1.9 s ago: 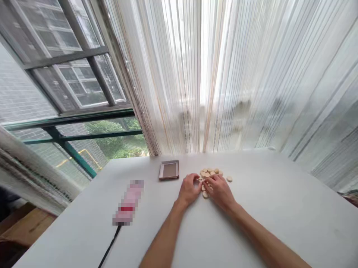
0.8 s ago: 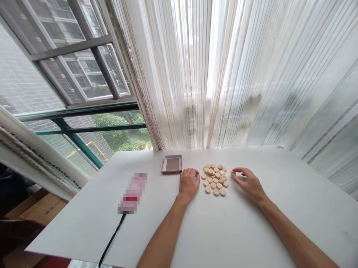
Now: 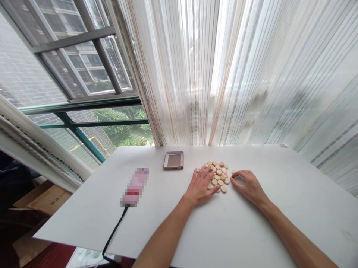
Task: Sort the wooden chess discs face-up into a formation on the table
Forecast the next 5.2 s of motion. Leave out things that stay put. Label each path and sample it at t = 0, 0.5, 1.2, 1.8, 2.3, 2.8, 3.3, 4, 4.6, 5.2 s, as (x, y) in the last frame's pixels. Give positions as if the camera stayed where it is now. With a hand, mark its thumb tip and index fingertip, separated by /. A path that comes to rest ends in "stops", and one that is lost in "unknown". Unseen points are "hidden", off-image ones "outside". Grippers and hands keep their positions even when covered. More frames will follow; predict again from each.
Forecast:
wooden disc with dark character: hidden hidden (210, 168) (199, 170) (199, 170) (199, 170) hidden hidden hidden hidden
left hand: (219, 188)/(217, 172) (212, 178)/(211, 168) (211, 170)/(214, 167) (195, 170)/(196, 171) (191, 169)/(193, 168) (182, 167)/(184, 162) (208, 165)/(210, 162) (202, 163)/(201, 162) (212, 164)/(211, 162) (209, 160)/(209, 159)
right hand: (232, 179)/(233, 178) (231, 178)/(232, 179) (242, 169)/(239, 168) (221, 173)/(219, 171) (219, 172)/(218, 173) (239, 163)/(239, 160) (238, 166)/(236, 163) (220, 172)/(216, 165) (223, 173)/(219, 168) (218, 174)/(215, 167)

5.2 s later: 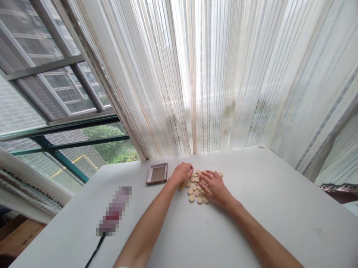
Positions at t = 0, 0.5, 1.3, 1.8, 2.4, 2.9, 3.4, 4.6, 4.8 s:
left hand: (193, 169)/(194, 168) (199, 172)/(201, 169) (185, 181)/(186, 177) (202, 194)/(204, 182) (203, 194)/(202, 180) (197, 188)/(196, 177) (196, 196)/(192, 177) (193, 199)/(187, 176) (191, 194)/(186, 174)
right hand: (201, 183)/(198, 176) (204, 181)/(202, 180) (213, 174)/(213, 173) (215, 171)/(215, 169) (206, 178)/(203, 173) (212, 176)/(211, 167) (205, 201)/(203, 175) (198, 194)/(197, 171) (202, 192)/(201, 169)

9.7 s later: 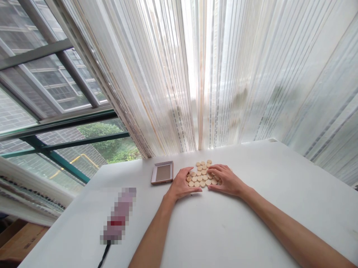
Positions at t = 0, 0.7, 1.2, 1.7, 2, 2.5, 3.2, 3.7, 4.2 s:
left hand: (201, 193)/(194, 168) (198, 191)/(192, 170) (190, 176)/(190, 169) (194, 188)/(190, 174) (190, 188)/(187, 179) (187, 183)/(189, 180) (188, 185)/(190, 179) stops
right hand: (210, 188)/(207, 173) (210, 186)/(207, 173) (214, 174)/(211, 168) (222, 187)/(218, 170) (222, 185)/(218, 169) (223, 180)/(220, 173) (227, 178)/(221, 175) (226, 178)/(221, 174) (210, 190)/(203, 182)

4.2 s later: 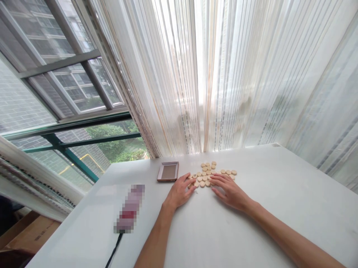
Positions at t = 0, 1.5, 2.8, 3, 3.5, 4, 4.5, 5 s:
left hand: (195, 187)/(196, 180) (196, 187)/(195, 177) (187, 184)/(191, 176) (185, 180)/(187, 179) (194, 188)/(190, 179) (192, 188)/(190, 178) (195, 189)/(189, 173) (195, 187)/(188, 172)
right hand: (215, 189)/(208, 182) (215, 163)/(212, 163) unknown

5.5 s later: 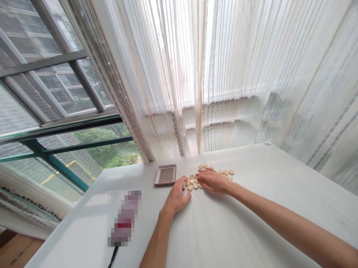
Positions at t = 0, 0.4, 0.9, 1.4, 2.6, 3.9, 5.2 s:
left hand: (188, 192)/(188, 178) (188, 190)/(188, 179) (184, 185)/(186, 182) (185, 183)/(188, 178) (187, 186)/(193, 180) (215, 181)/(218, 177) (220, 182)/(223, 184)
right hand: (202, 182)/(198, 183) (203, 185)/(198, 184) (200, 186)/(196, 183) (213, 181)/(207, 178) (211, 183)/(207, 181) (224, 177)/(219, 175) (225, 179)/(222, 178)

